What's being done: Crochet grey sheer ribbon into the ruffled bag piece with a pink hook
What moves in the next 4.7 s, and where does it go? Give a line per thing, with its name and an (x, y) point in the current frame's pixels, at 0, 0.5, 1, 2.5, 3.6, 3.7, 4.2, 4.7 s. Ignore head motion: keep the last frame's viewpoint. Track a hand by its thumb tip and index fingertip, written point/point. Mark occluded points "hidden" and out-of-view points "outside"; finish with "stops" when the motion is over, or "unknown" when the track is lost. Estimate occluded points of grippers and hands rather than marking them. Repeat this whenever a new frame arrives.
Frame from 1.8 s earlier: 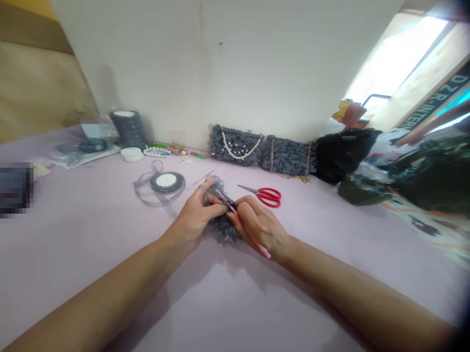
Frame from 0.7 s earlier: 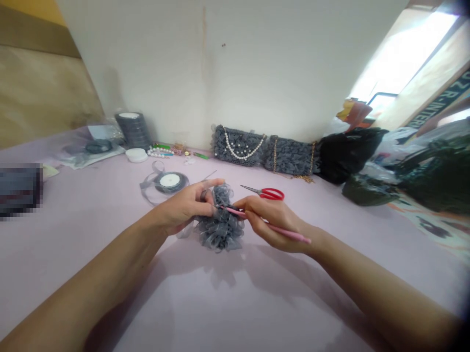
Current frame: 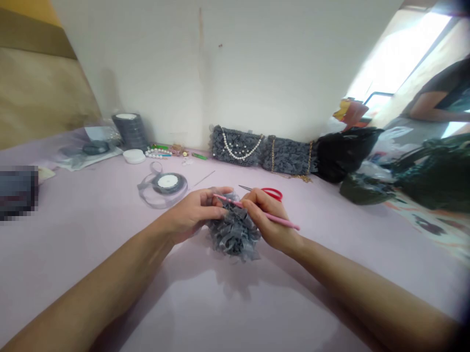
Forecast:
pink crochet hook: (257, 211) (257, 209) (257, 220) (253, 223) (259, 205) stops
grey ruffled ribbon crochet piece: (234, 229) (228, 221) (234, 229) (212, 234) (231, 224) (230, 221) (233, 225) (235, 227)
left hand: (232, 213)/(235, 191) (221, 189)/(218, 178) (236, 206)/(222, 179) (223, 208)/(226, 189) (236, 204)/(236, 207) (227, 196)/(231, 201) (224, 193)/(225, 172) (234, 212)/(226, 173)
right hand: (244, 202)/(250, 215) (242, 200)/(251, 213) (243, 212)/(250, 221) (241, 219)/(245, 227) (241, 193)/(250, 213) (243, 193)/(253, 212) (249, 194)/(257, 213) (252, 194)/(256, 214)

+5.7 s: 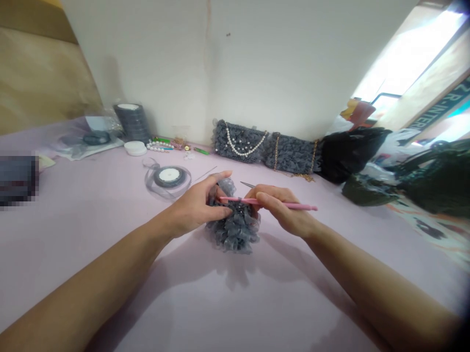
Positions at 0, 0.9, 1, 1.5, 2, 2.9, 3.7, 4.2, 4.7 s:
pink crochet hook: (268, 203) (253, 231) (249, 230) (257, 217) (265, 213) (267, 218) (261, 209) (255, 217) (258, 217)
grey ruffled ribbon crochet piece: (234, 220) (222, 204) (223, 205) (227, 221) (219, 219) (219, 219) (228, 221) (229, 235) (213, 228)
left hand: (233, 211)/(230, 173) (224, 203)/(227, 172) (229, 202)/(225, 172) (228, 209)/(228, 183) (218, 207)/(227, 184) (216, 205)/(213, 202) (229, 193)/(225, 171) (238, 203)/(237, 184) (224, 202)/(229, 184)
right hand: (254, 193)/(253, 214) (234, 213)/(240, 221) (233, 213)/(239, 220) (242, 213)/(246, 220) (247, 204)/(236, 212) (249, 209)/(238, 214) (242, 199)/(253, 212) (244, 211)/(249, 219) (243, 214)/(251, 222)

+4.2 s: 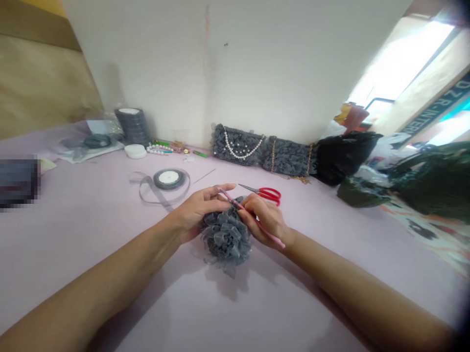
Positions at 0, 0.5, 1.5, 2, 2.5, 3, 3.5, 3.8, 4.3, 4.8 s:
pink crochet hook: (251, 217) (254, 217) (257, 207) (259, 203) (261, 207) (258, 207) (257, 207) (258, 206) (262, 206) (267, 206)
grey ruffled ribbon crochet piece: (226, 235) (211, 228) (237, 224) (226, 216) (229, 224) (230, 225) (228, 221) (227, 220) (226, 219) (225, 216)
left hand: (235, 204)/(234, 186) (222, 203)/(227, 186) (242, 210)/(241, 204) (216, 181)/(220, 175) unknown
right hand: (241, 212)/(246, 219) (240, 215)/(248, 222) (238, 195)/(251, 212) (245, 190)/(254, 212) (244, 195)/(251, 214) (243, 195)/(249, 214) (248, 194)/(244, 213) (248, 192)/(240, 208) (251, 192)/(244, 209) (251, 197)/(239, 209)

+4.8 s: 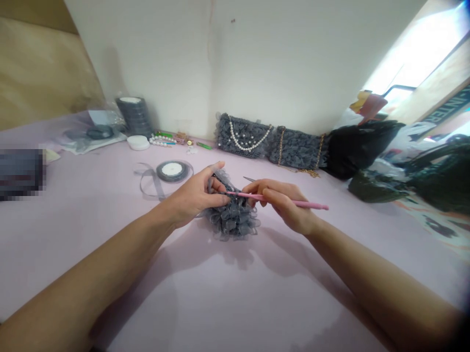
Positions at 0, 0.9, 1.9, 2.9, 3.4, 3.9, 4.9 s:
pink crochet hook: (276, 199) (255, 213) (267, 203) (257, 213) (260, 209) (263, 199) (266, 202)
grey ruffled ribbon crochet piece: (231, 209) (234, 218) (229, 218) (220, 222) (211, 219) (238, 219) (234, 217)
left hand: (231, 200)/(223, 164) (237, 201)/(236, 181) (231, 192)/(234, 183) (233, 198)/(236, 181) (218, 195)/(229, 187) (244, 200)/(247, 196) (236, 190)/(222, 160)
right hand: (259, 189)/(245, 202) (243, 207)/(245, 213) (246, 190)/(250, 208) (246, 208)/(246, 213) (247, 206)/(243, 213) (243, 188)/(252, 203) (252, 190)/(250, 202)

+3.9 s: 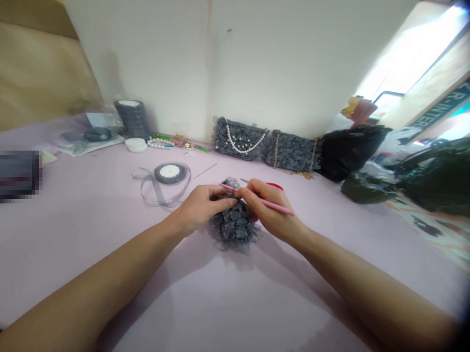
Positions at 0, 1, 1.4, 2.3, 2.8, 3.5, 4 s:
pink crochet hook: (258, 199) (261, 203) (265, 208) (265, 204) (269, 208) (263, 198) (259, 197)
grey ruffled ribbon crochet piece: (234, 219) (230, 218) (227, 216) (227, 214) (225, 206) (224, 209) (230, 205)
left hand: (240, 201)/(244, 198) (232, 192)/(219, 162) (227, 198)/(215, 159) (225, 204)/(215, 160) (223, 198)/(215, 156) (223, 195)/(216, 160) (227, 186)/(223, 169)
right hand: (239, 189)/(248, 204) (247, 191)/(246, 203) (255, 196)/(246, 207) (254, 193)/(243, 203) (254, 196)/(242, 207) (250, 187)/(241, 199) (248, 183)/(245, 201)

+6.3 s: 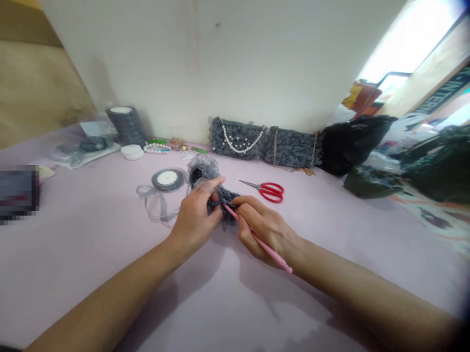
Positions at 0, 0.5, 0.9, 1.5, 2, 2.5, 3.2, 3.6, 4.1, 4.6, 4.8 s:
pink crochet hook: (256, 237) (245, 231) (251, 230) (255, 223) (263, 220) (255, 212) (247, 222) (249, 224) (251, 225) (255, 216) (255, 222)
grey ruffled ribbon crochet piece: (217, 198) (208, 197) (225, 223) (221, 228) (215, 225) (227, 234) (226, 237) (214, 236) (204, 236) stops
left hand: (216, 205)/(223, 179) (220, 207)/(219, 176) (229, 207)/(217, 185) (223, 214)/(220, 187) (211, 213)/(218, 191) (226, 211)/(229, 190) (234, 209)/(231, 190) (223, 209)/(226, 188) (208, 211)/(224, 197) (210, 209)/(224, 195) (206, 207)/(223, 196)
right hand: (240, 217)/(234, 226) (230, 216)/(230, 222) (233, 215)/(235, 222) (241, 221)/(242, 227) (245, 211)/(228, 214) (238, 202)/(245, 215) (234, 215)/(239, 222) (238, 220)/(238, 224) (238, 221)/(236, 229) (240, 208)/(233, 218) (241, 217)/(239, 227)

